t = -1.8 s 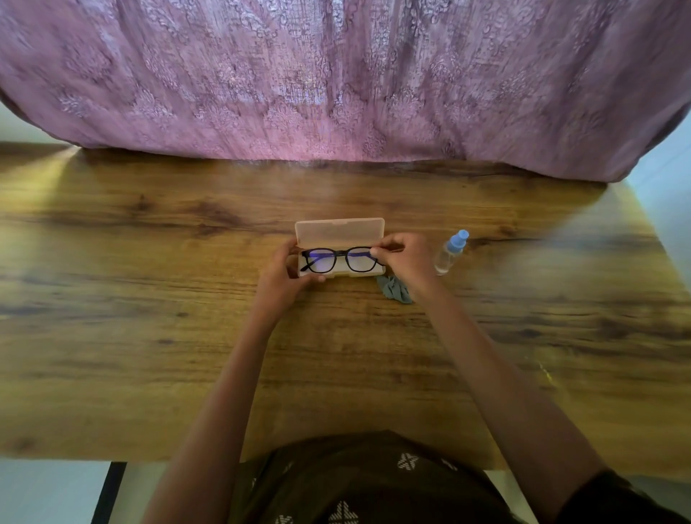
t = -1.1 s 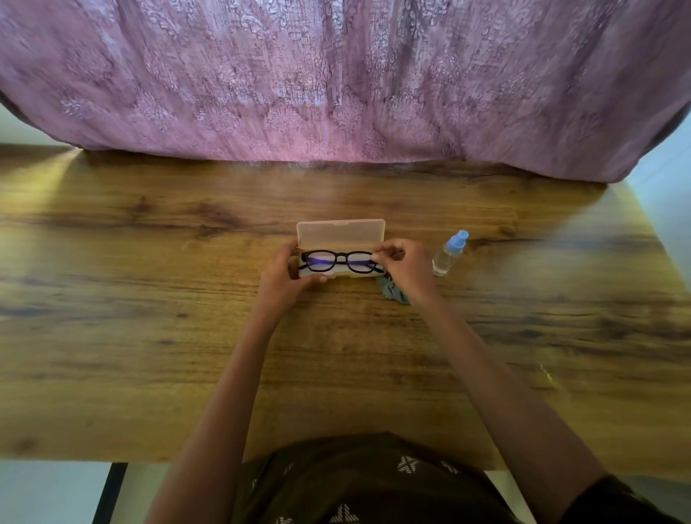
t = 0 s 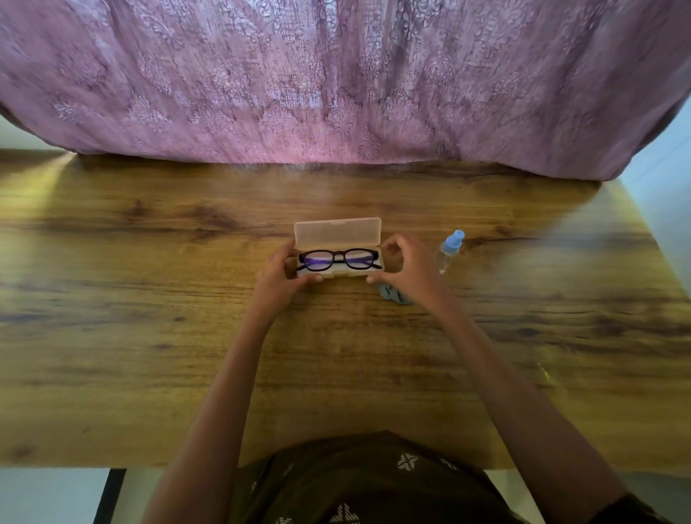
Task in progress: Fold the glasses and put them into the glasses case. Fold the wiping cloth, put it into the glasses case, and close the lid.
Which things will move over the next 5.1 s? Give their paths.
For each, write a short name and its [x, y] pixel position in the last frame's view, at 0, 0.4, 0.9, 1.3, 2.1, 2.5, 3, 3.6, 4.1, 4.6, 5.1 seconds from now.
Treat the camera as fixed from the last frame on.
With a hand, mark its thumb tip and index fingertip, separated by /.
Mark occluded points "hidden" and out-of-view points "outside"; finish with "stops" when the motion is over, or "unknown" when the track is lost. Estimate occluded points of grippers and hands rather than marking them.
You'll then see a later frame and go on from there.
grey wiping cloth: [392, 293] [392, 284] [389, 288] [388, 297] [388, 290] [374, 296] [371, 290] [371, 271] [372, 279] [370, 279] [385, 275]
left hand: [322, 276]/[295, 236] [323, 273]/[298, 238] [312, 251]/[288, 234] [358, 278]/[356, 271] [372, 278]/[363, 270] [368, 280]/[351, 257] [361, 285]/[364, 268] [363, 267]/[359, 255] [346, 272]/[356, 259] [357, 276]/[355, 257] [320, 260]/[281, 240]
right hand: [366, 278]/[383, 248] [383, 297]/[396, 269] [388, 299]/[393, 287] [400, 286]/[409, 280] [391, 265]/[399, 248] [386, 283]/[386, 264] [381, 281]/[377, 269] [377, 274]/[375, 251] [387, 273]/[380, 270] [380, 271]/[376, 260] [384, 274]/[383, 257]

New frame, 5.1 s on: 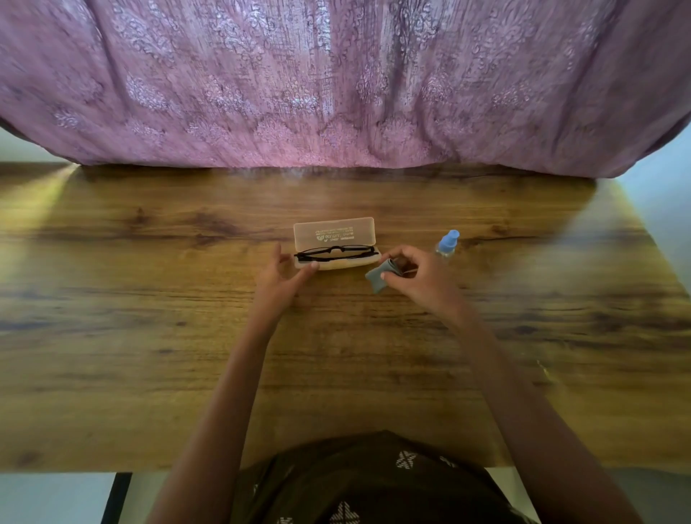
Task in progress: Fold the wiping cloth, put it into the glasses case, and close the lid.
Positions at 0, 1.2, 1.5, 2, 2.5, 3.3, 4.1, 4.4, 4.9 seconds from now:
translucent plastic glasses case: [336, 243] [335, 251] [336, 251] [336, 252] [338, 255] [336, 259] [345, 247] [346, 240] [349, 240]
grey wiping cloth: [382, 276] [337, 260] [344, 260] [341, 260] [350, 261] hidden hidden hidden hidden
left hand: [319, 263]/[280, 244] [324, 284]/[296, 243] [324, 285]/[296, 242] [324, 286]/[295, 243] [321, 281]/[300, 242] [308, 272]/[312, 243] [320, 263]/[311, 227] [323, 256]/[310, 223] [322, 257]/[308, 223]
right hand: [381, 275]/[380, 258] [346, 248]/[354, 245] [362, 252]/[370, 248] [343, 264]/[358, 260] [362, 283]/[364, 223] [367, 278]/[362, 249] [374, 264]/[370, 228] [375, 256]/[368, 222] [400, 226]/[404, 217]

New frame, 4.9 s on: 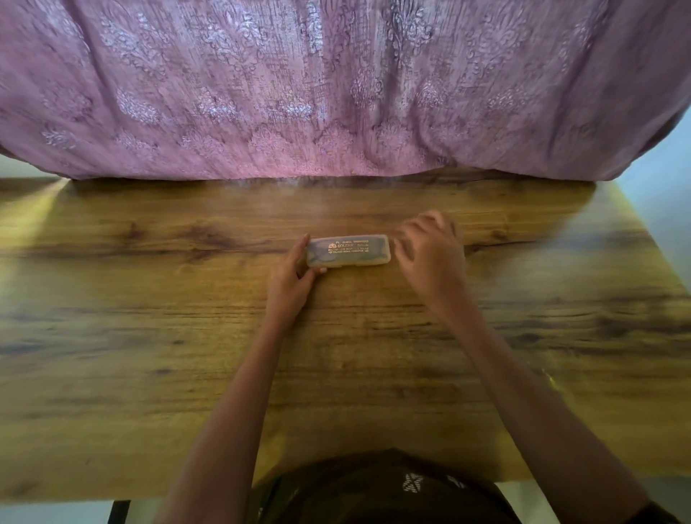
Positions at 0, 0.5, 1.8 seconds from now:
small clear spray bottle with blue cap: [444, 262] [445, 262] [409, 244]
right hand: [400, 237]/[404, 227] [426, 273]/[446, 258] [394, 274]/[423, 245]

